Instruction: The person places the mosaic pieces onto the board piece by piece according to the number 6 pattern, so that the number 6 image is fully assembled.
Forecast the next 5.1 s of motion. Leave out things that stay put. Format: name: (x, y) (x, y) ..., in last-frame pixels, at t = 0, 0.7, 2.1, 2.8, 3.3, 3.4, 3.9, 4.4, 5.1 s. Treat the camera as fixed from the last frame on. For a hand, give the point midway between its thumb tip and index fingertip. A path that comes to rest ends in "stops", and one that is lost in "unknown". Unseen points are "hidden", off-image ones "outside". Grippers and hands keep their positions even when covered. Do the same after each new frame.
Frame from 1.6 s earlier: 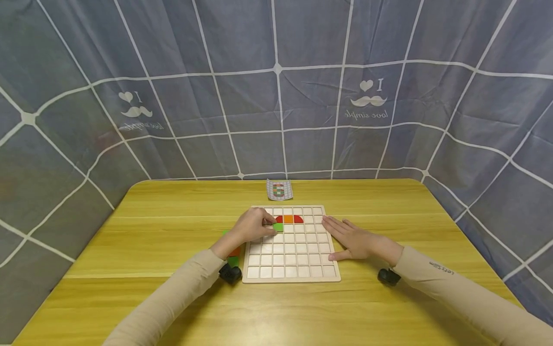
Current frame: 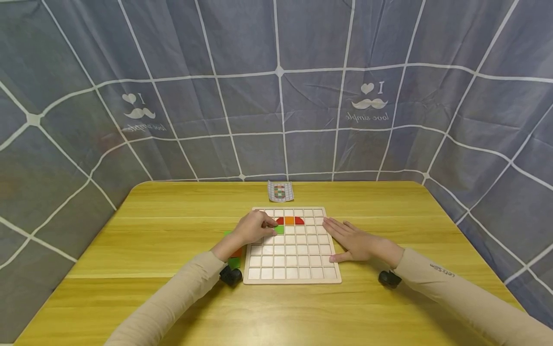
left hand: (274, 230) (271, 227) (237, 248) (233, 252) stops

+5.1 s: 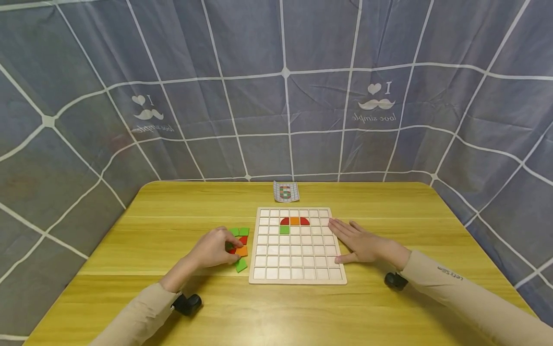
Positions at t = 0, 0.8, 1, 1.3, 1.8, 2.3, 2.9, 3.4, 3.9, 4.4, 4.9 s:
orange square tile: (242, 251) (264, 240) (273, 239) (280, 239) stops
left hand: (238, 254) (261, 243) (269, 243) (277, 241) (281, 240) (281, 241) (280, 242) (263, 238) (239, 234) (233, 231) (232, 228)

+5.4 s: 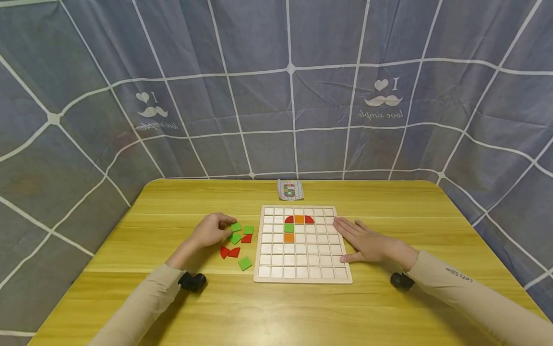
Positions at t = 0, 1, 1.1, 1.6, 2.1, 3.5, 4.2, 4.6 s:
green square tile: (236, 227) (236, 227) (236, 226) (236, 225) (236, 226) (247, 224) (270, 229) (284, 232)
left hand: (230, 226) (232, 227) (232, 228) (232, 227) (232, 228) (244, 226) (269, 233) (283, 234)

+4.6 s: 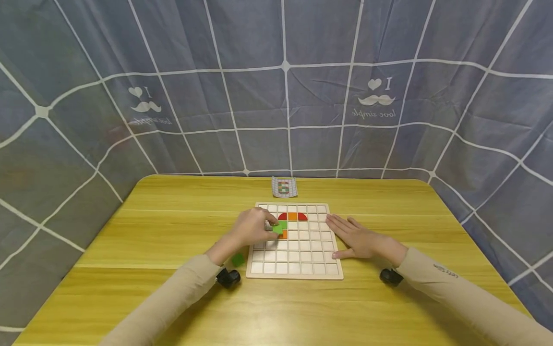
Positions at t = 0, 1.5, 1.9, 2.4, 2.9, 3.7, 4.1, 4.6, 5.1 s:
green square tile: (277, 230) (293, 234) stops
left hand: (276, 231) (292, 236) (292, 236) (284, 231) (262, 226) (244, 231) (240, 237) stops

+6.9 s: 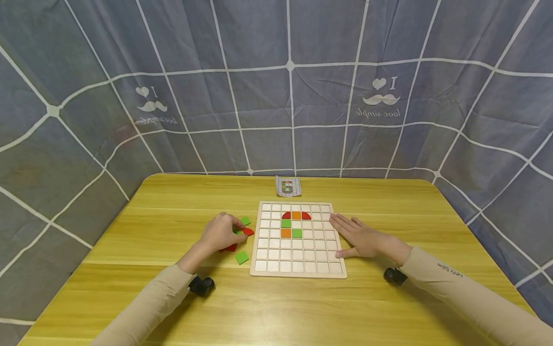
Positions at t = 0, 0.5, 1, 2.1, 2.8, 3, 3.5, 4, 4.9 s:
red quarter-circle tile: (248, 232) (250, 229) (263, 227) (293, 228) (307, 233) stops
left hand: (242, 234) (245, 231) (258, 231) (289, 230) (301, 233) (302, 233) (303, 233) (303, 233) (295, 223)

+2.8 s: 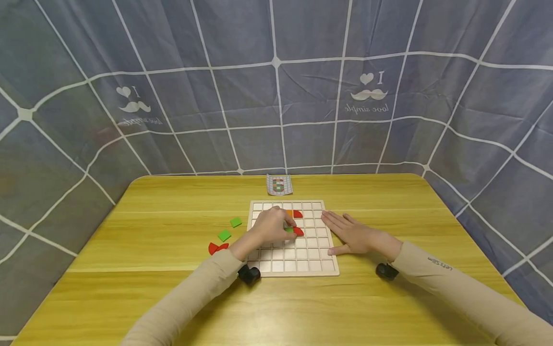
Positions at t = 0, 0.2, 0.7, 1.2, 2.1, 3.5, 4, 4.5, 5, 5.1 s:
left hand: (293, 232) (293, 232) (294, 232) (295, 232) (286, 223) (229, 224) stops

